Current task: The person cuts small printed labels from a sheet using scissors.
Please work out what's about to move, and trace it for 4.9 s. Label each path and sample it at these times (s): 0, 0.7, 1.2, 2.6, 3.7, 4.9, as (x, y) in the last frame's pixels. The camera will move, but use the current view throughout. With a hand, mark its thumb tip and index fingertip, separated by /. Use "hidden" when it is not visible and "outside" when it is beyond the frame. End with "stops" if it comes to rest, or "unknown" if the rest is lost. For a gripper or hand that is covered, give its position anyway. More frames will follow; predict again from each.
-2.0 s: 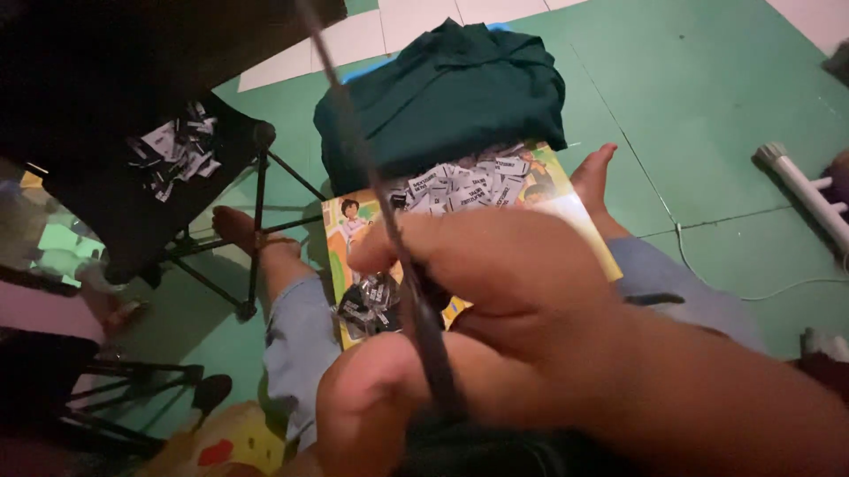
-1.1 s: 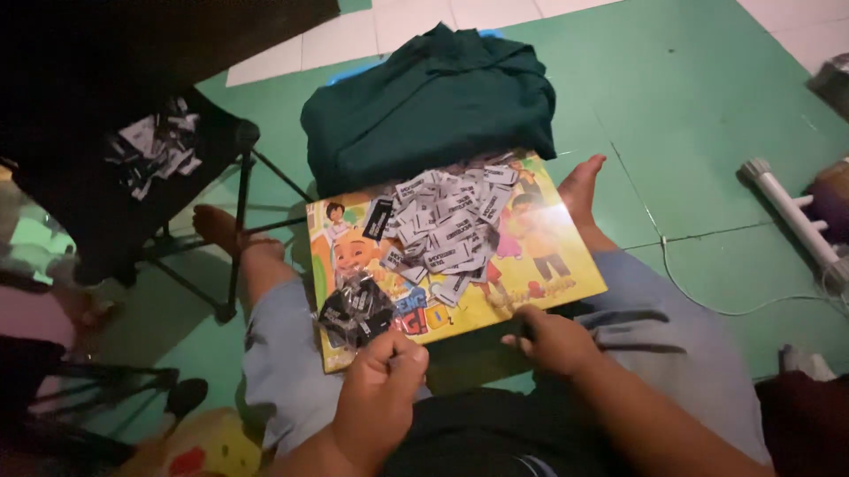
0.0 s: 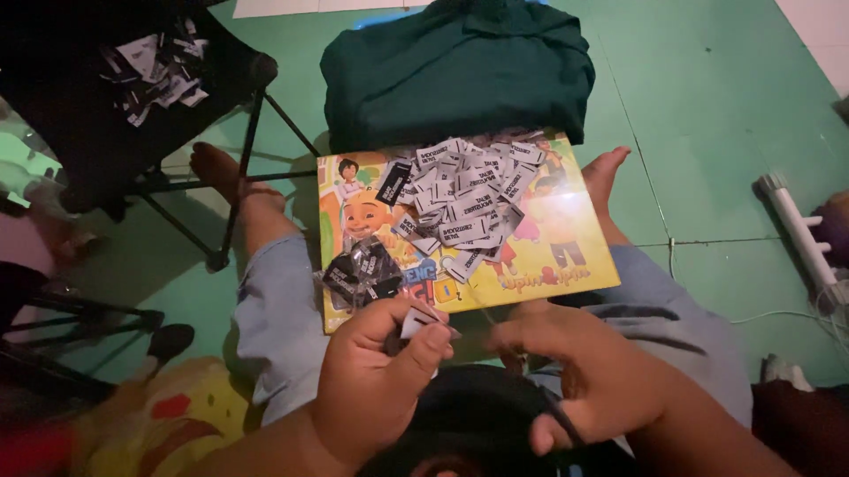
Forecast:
black-handled scissors: (525, 371) (535, 303) (583, 265) (637, 230) (537, 399) (660, 257)
black and white printed label: (417, 329) (453, 354) (478, 362) (470, 291) (444, 345) (407, 317)
left hand: (441, 328)/(441, 325) (485, 356)/(476, 364) (477, 338)/(483, 350) (481, 291)/(473, 283) (458, 351)/(458, 329) (403, 333)/(410, 325)
right hand: (540, 442)/(483, 356) (491, 354)/(505, 322) (514, 312)/(535, 285) (557, 287)/(580, 258) (526, 470)/(492, 394) (622, 265)/(640, 238)

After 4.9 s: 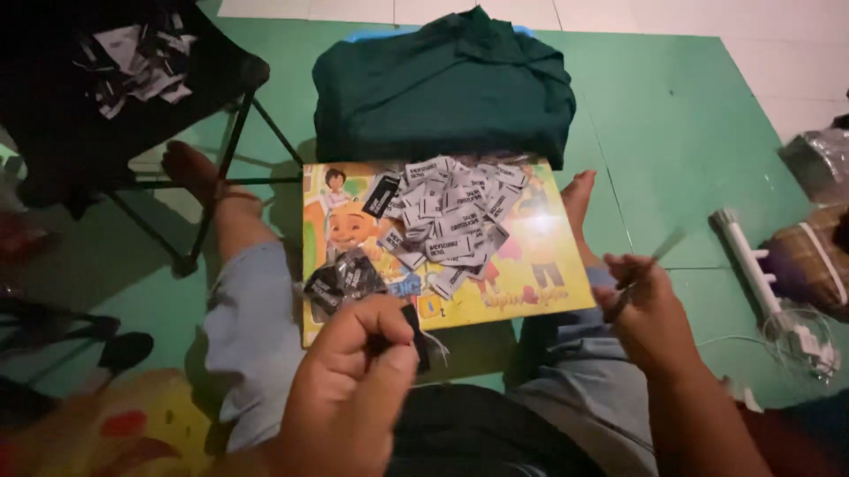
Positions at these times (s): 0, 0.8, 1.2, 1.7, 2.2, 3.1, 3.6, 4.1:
black-handled scissors: (637, 281) (518, 428) (530, 434) (516, 425) (523, 425) (520, 416) (575, 291) (563, 251)
black and white printed label: (409, 331) (437, 375) (445, 380) (454, 394) (456, 397) (454, 395) (494, 244) (502, 203)
left hand: (405, 347)/(412, 340) (451, 396)/(445, 375) (465, 392)/(430, 341) (477, 405)/(448, 360) (480, 411)/(451, 368) (487, 408)/(460, 348) (530, 258)/(509, 195) (527, 210)/(507, 155)
right hand: (603, 286)/(619, 261) (501, 475)/(477, 440) outside/(496, 446) outside/(483, 439) outside/(492, 451) outside/(473, 406) (564, 417)/(555, 335) (562, 366)/(538, 273)

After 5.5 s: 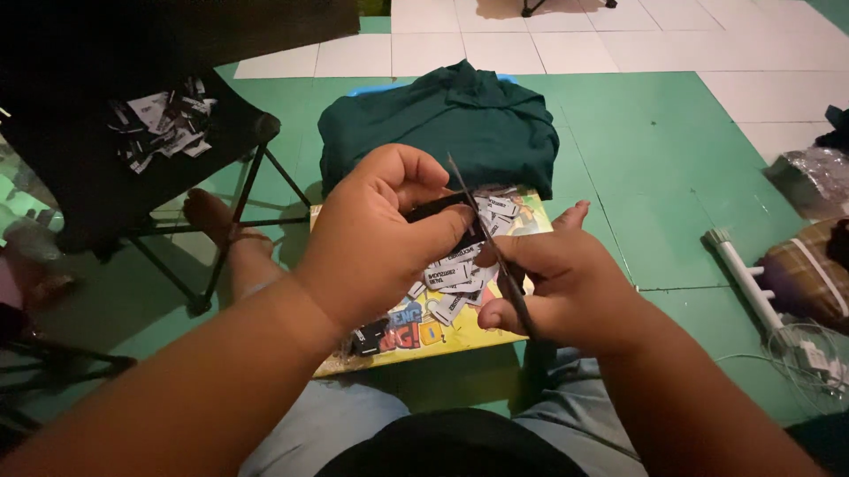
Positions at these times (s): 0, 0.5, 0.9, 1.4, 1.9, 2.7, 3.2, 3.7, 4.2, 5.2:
black-handled scissors: (494, 249) (492, 250) (492, 248) (486, 246) (481, 245) (479, 247) (475, 246) (473, 248) (488, 230) (464, 249)
black and white printed label: (444, 212) (443, 212) (441, 209) (433, 209) (430, 208) (433, 212) (428, 213) (426, 215) (425, 213) (441, 276)
left hand: (465, 213)/(443, 188) (462, 214)/(440, 190) (463, 210)/(437, 192) (457, 211)/(435, 195) (453, 212)/(431, 194) (456, 217)/(431, 205) (449, 219)/(424, 207) (444, 221)/(423, 209) (441, 215)/(416, 207) (448, 298)/(440, 266)
right hand: (481, 312)/(493, 290) (480, 312)/(489, 278) (480, 317)/(489, 282) (471, 312)/(486, 280) (470, 316)/(482, 280) (467, 325)/(476, 279) (461, 315)/(477, 277) (460, 309)/(484, 285) (467, 287)/(482, 263) (446, 285)/(450, 268)

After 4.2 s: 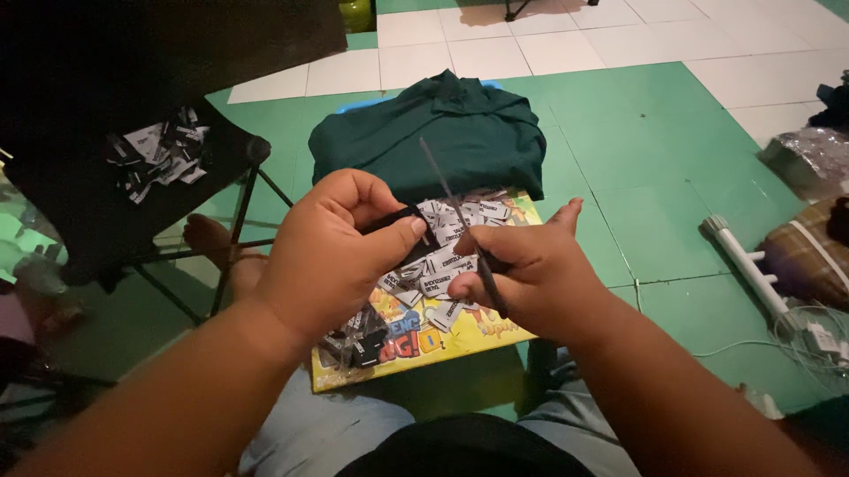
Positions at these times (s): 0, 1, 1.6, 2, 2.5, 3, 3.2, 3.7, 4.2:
black-handled scissors: (468, 235) (453, 255) (520, 368) (524, 338) (525, 321) (530, 321) (523, 327) stops
black and white printed label: (402, 223) (429, 283) hidden hidden hidden hidden hidden hidden hidden
clear bag of black labels: (354, 342) (354, 342) (354, 342) (370, 349) (349, 334) (349, 334) (348, 329) (344, 323) (340, 326)
left hand: (417, 224)/(393, 217) (437, 303)/(428, 273) (412, 287)/(416, 299) (401, 341)/(403, 304) (409, 452)/(409, 441) (412, 405)/(401, 406) (378, 377)/(380, 350) (364, 365)/(362, 352) (360, 363)/(361, 355)
right hand: (451, 291)/(465, 267) (438, 291)/(442, 273) (512, 386)/(522, 372) (508, 354)/(518, 333) (524, 347)/(537, 342) (524, 335)/(537, 324) (525, 341)/(534, 330) stops

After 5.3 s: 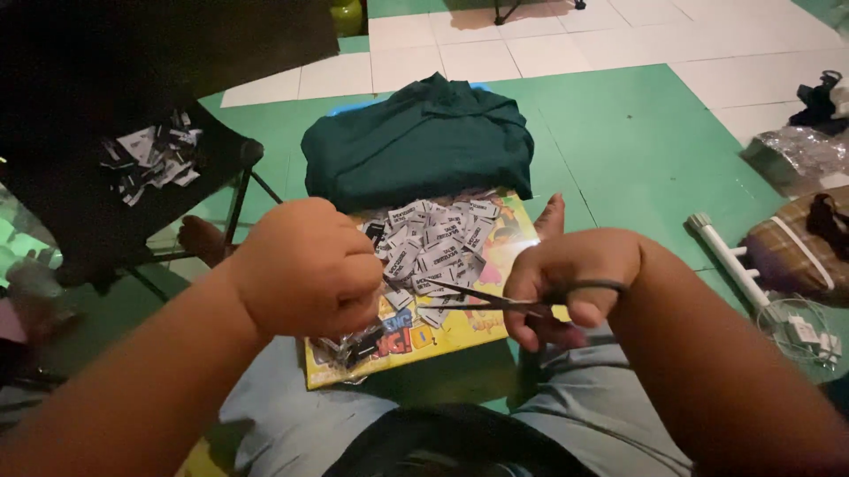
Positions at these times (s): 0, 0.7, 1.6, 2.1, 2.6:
black-handled scissors: (517, 306) (515, 285) (480, 232) (510, 237) (514, 233)
black and white printed label: hidden hidden (435, 291) (445, 324) (443, 289)
left hand: (384, 288)/(343, 287) (380, 288)/(346, 297) (425, 266)/(421, 293) (454, 297)/(449, 298) (443, 282)/(442, 271)
right hand: (610, 322)/(533, 347) (597, 288)/(535, 330) (449, 310)/(447, 272) (460, 306)/(474, 276) (466, 285)/(482, 258)

